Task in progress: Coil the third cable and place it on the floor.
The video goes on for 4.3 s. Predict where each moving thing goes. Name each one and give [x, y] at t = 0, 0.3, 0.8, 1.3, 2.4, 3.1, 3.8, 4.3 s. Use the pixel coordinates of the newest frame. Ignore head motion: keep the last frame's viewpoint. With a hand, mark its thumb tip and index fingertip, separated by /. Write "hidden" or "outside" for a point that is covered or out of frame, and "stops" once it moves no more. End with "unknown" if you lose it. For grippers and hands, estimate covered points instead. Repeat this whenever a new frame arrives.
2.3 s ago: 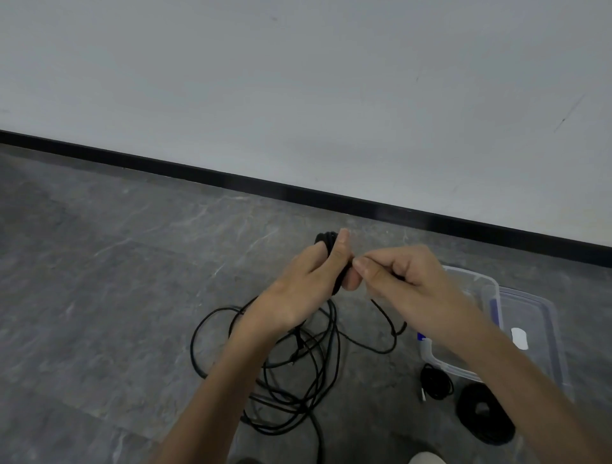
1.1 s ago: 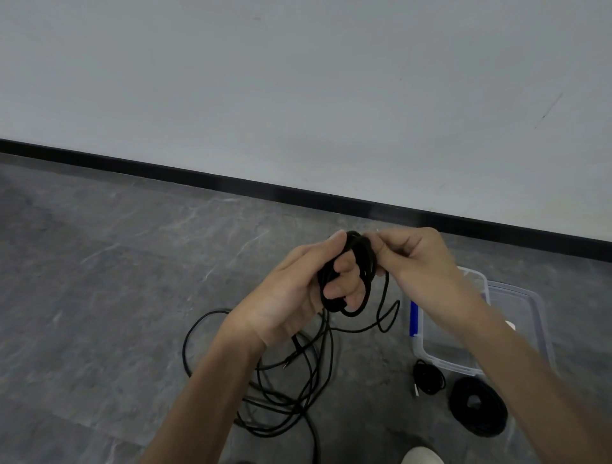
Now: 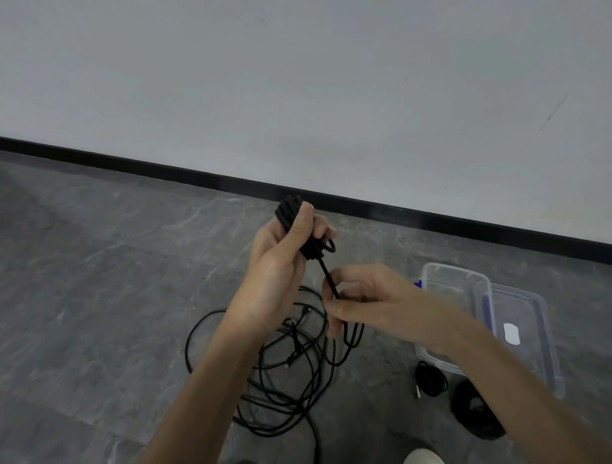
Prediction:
black USB cable with strap: [304, 232] [292, 224] [299, 233] [332, 268] [347, 283] [318, 237] [279, 222] [302, 230]
left hand: [311, 209]/[321, 225] [307, 208]/[316, 225] [325, 222]/[324, 247] [347, 237]/[355, 282] [355, 250]/[367, 300] [291, 200]/[325, 229] [265, 195]/[295, 205] [318, 217]/[331, 237]
right hand: [324, 306]/[325, 309] [330, 304]/[310, 294] [333, 287]/[316, 288] [352, 251]/[341, 267] [364, 245]/[351, 249] [351, 277]/[325, 263] [335, 285]/[314, 292] [332, 270]/[330, 297]

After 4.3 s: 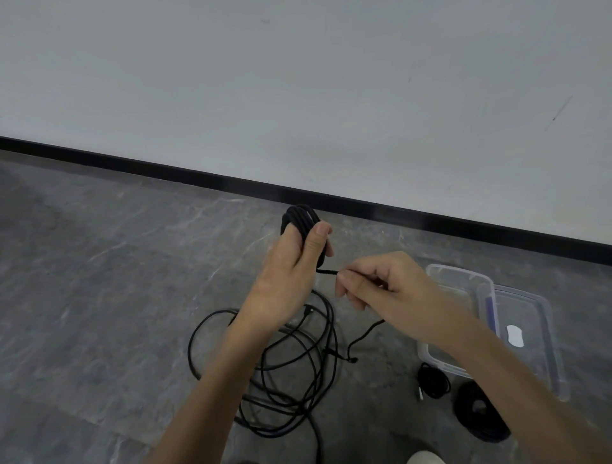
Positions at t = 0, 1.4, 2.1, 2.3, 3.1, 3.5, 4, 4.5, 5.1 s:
black USB cable with strap: [305, 231] [347, 292] [350, 285] [348, 284] [323, 240] [302, 230] [317, 257] [343, 293] [364, 295]
left hand: [321, 218]/[333, 238] [367, 268]/[363, 304] [357, 250]/[338, 297] [352, 236]/[326, 293] [333, 225]/[340, 240] [325, 227]/[328, 239] [348, 248]/[321, 287] [373, 289]/[365, 314] [379, 305]/[383, 309]
right hand: [334, 271]/[333, 298] [366, 253]/[359, 253] [373, 235]/[340, 244] [368, 237]/[337, 252] [336, 288]/[313, 275] [328, 296]/[311, 307] [343, 273]/[330, 301] [353, 251]/[354, 285] [370, 247]/[364, 252]

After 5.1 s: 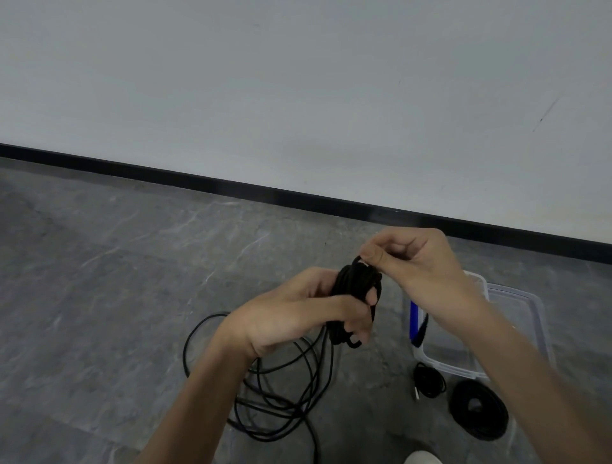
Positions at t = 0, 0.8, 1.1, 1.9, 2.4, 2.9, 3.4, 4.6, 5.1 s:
black USB cable with strap: [355, 297] [330, 263] [351, 275] [333, 256] [327, 251] [313, 240] [325, 249] [299, 240] [331, 280]
left hand: [370, 306]/[373, 310] [337, 252]/[347, 249] [354, 280]/[372, 268] [337, 260]/[346, 245] [329, 251]/[343, 232] [289, 212]/[314, 221] [307, 215]/[333, 240] [322, 238]/[315, 258] [348, 258]/[341, 303]
right hand: [360, 249]/[355, 253] [362, 242]/[354, 262] [380, 231]/[369, 250] [358, 245]/[346, 264] [353, 270]/[338, 258] [351, 251]/[333, 269] [371, 236]/[354, 254] [327, 277]/[319, 301] [338, 267]/[325, 279]

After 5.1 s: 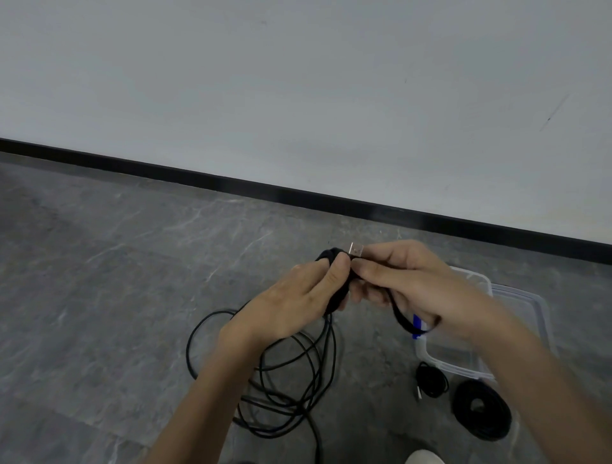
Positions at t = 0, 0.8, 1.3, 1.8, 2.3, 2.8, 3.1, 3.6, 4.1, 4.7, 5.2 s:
black USB cable with strap: [338, 277] [347, 267] [336, 260] [352, 270] [361, 266] [361, 276] [362, 273] [359, 276] [370, 291] [381, 309] [365, 318]
left hand: [356, 255]/[347, 300] [367, 265]/[359, 297] [344, 231]/[332, 291] [376, 265]/[362, 301] [351, 232]/[356, 265] [386, 263]/[366, 255] [394, 269]/[373, 257] [379, 258]/[366, 255] [391, 277]/[376, 272] [389, 264]/[385, 271] [374, 270]/[362, 283]
right hand: [345, 264]/[332, 276] [378, 275]/[362, 274] [345, 277]/[359, 265] [355, 281]/[343, 257] [354, 260]/[348, 255] [365, 273]/[353, 258] [370, 273]/[356, 248] [354, 274]/[339, 257] [371, 266]/[370, 276] [380, 262]/[382, 257] [363, 255]/[363, 250]

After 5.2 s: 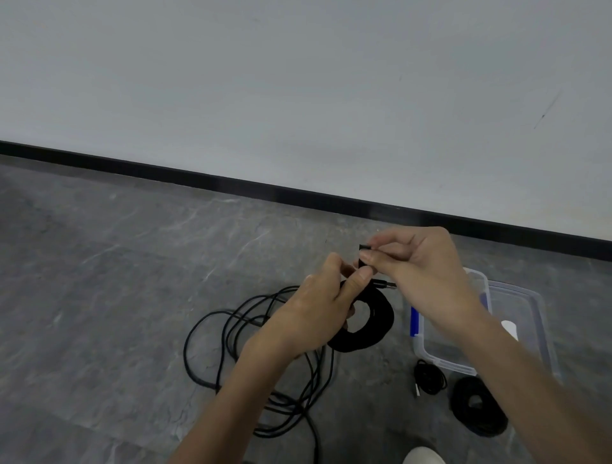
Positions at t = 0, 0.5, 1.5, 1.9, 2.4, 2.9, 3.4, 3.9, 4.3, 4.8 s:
black USB cable with strap: [361, 316] [347, 301] [344, 295] [344, 291] [354, 282] [371, 261] [439, 289] [465, 379] [433, 420] [428, 421]
left hand: [370, 267]/[358, 280] [335, 241]/[343, 265] [337, 236]/[340, 253] [332, 231]/[340, 252] [350, 236]/[349, 249] [363, 256]/[365, 231] [435, 313]/[427, 257] [455, 394]/[450, 354] [425, 428]/[421, 397] [416, 430]/[416, 400]
right hand: [359, 252]/[359, 248] [346, 270]/[341, 259] [343, 267]/[340, 251] [338, 271]/[336, 247] [352, 265]/[353, 245] [376, 268]/[380, 241] [443, 308]/[451, 262] [458, 395]/[462, 362] [429, 438]/[433, 401] [425, 435]/[432, 401]

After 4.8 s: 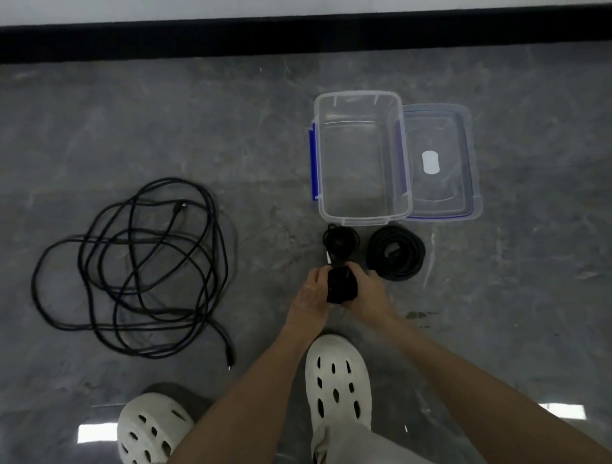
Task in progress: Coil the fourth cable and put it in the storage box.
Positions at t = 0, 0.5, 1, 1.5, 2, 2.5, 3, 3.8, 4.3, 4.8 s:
long black cable: [142, 268] [142, 268] [142, 268] [140, 281] [67, 313] outside outside hidden hidden outside
left hand: [331, 297]/[330, 268] [280, 297]/[283, 273] [163, 262]/[165, 240] [160, 278]/[160, 253] [81, 233]/[85, 223] outside outside unknown
right hand: [339, 299]/[346, 264] [323, 263]/[325, 246] [182, 239]/[174, 216] [176, 258]/[157, 233] [68, 200]/[70, 203] outside outside outside outside unknown

